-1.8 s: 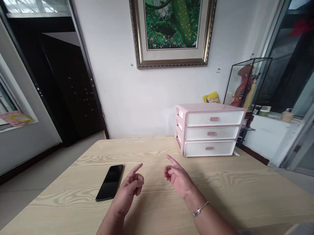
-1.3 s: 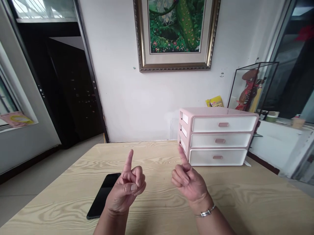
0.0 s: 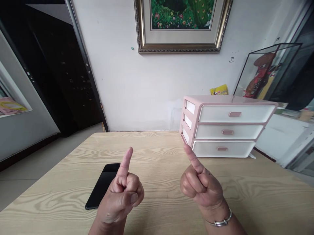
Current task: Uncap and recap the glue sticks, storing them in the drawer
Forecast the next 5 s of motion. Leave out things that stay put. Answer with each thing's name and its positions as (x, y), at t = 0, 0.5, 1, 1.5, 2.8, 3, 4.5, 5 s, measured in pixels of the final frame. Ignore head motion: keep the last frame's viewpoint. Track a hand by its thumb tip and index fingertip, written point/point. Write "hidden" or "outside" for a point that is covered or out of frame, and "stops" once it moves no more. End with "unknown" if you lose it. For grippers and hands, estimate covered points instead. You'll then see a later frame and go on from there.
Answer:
left hand: (136, 194)/(128, 151) (135, 190)/(129, 150) (135, 188)/(130, 149) (134, 191)/(124, 149) (137, 192)/(127, 150) (137, 191)/(128, 150) (153, 181)/(154, 185) (152, 181)/(154, 184)
right hand: (194, 179)/(184, 147) (190, 177)/(182, 149) (190, 183)/(178, 153) (196, 181)/(189, 145) (194, 181)/(188, 143) (193, 181)/(187, 142) unknown

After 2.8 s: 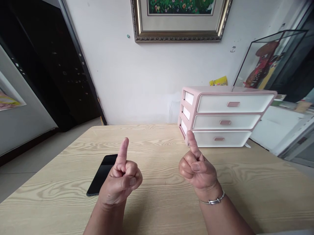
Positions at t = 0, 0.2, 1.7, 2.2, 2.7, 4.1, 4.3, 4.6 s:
white bottom drawer with pink handle: (219, 139) (219, 139) (219, 139) (219, 139) hidden (235, 154) stops
left hand: (135, 178)/(125, 139) (135, 177)/(126, 139) (152, 170)/(153, 173) stops

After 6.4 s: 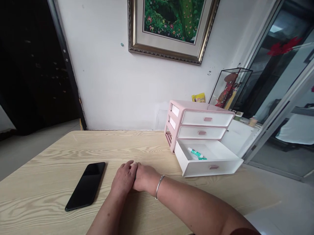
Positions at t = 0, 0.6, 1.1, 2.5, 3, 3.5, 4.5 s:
green and white glue stick: (157, 165) (136, 184) (138, 180) (134, 182) stops
green and white glue stick: hidden hidden hidden (195, 149) hidden hidden (140, 186)
green and white glue stick: hidden hidden hidden (194, 157) hidden hidden (144, 186)
left hand: (133, 168)/(136, 163) (133, 171)/(130, 166) (136, 179)/(132, 170) (126, 171)/(124, 169) (126, 172)/(125, 171) (127, 174)/(128, 173) (129, 178)/(129, 173)
right hand: (133, 185)/(129, 171) (172, 152)/(173, 149) (182, 156)/(182, 153) (190, 154)/(194, 154) unknown

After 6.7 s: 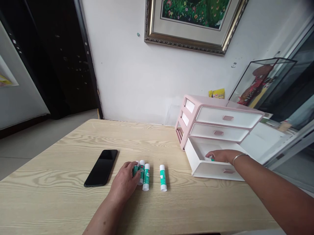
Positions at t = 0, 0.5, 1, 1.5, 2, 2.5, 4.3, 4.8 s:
green and white glue stick: (212, 158) (209, 158) (210, 148) (180, 176) (160, 174) stops
green and white glue stick: hidden hidden hidden (188, 181) (167, 178) (163, 173) (164, 177) (164, 177)
right hand: (214, 159)/(211, 153) (206, 147)/(208, 147) (211, 151)/(208, 146) (172, 167)/(172, 162) (159, 168)/(161, 160) (162, 173)/(161, 159) unknown

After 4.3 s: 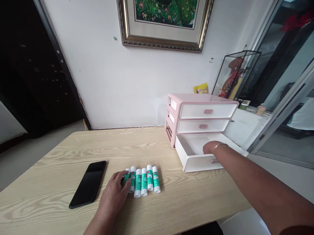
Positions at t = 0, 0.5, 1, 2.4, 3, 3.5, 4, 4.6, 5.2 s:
white bottom drawer with pink handle: (210, 153) (210, 153) (210, 153) (210, 153) (210, 153) (208, 152) (199, 143) stops
green and white glue stick: hidden hidden hidden (162, 171) (165, 181) stops
left hand: (128, 178)/(129, 172) (128, 178)/(129, 172) (128, 178)/(129, 173) (128, 178)/(129, 173) (128, 179)/(129, 174) (128, 179)/(128, 173) (128, 178)/(129, 173) (128, 178)/(129, 172) (127, 179)/(125, 182)

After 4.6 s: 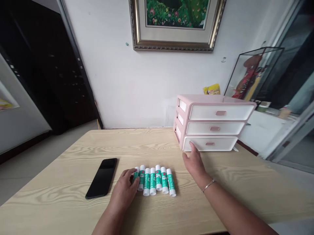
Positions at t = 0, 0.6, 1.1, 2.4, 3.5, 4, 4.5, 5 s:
green and white glue stick: (135, 176) (136, 177) (142, 172) (157, 185) (122, 176) (116, 180) stops
green and white glue stick: (141, 178) (141, 178) (141, 178) (141, 178) (141, 178) (144, 174) (140, 171) (161, 180)
white glue stick cap: hidden (137, 170) (147, 165) (163, 182) (172, 160) (174, 161) (178, 163) (181, 165)
left hand: (137, 175)/(138, 170) (136, 176)/(135, 180) (145, 172)/(143, 168) (158, 186)/(157, 193) (124, 175)/(121, 172) (147, 174)/(143, 177) (144, 172)/(141, 173) (165, 185)/(163, 178)
right hand: (183, 153)/(187, 142) (167, 162)/(163, 158) (163, 160)/(160, 160) (172, 167)/(166, 168) (172, 154)/(170, 159) (175, 156)/(177, 157) (175, 157)/(176, 159) (163, 167)/(160, 172)

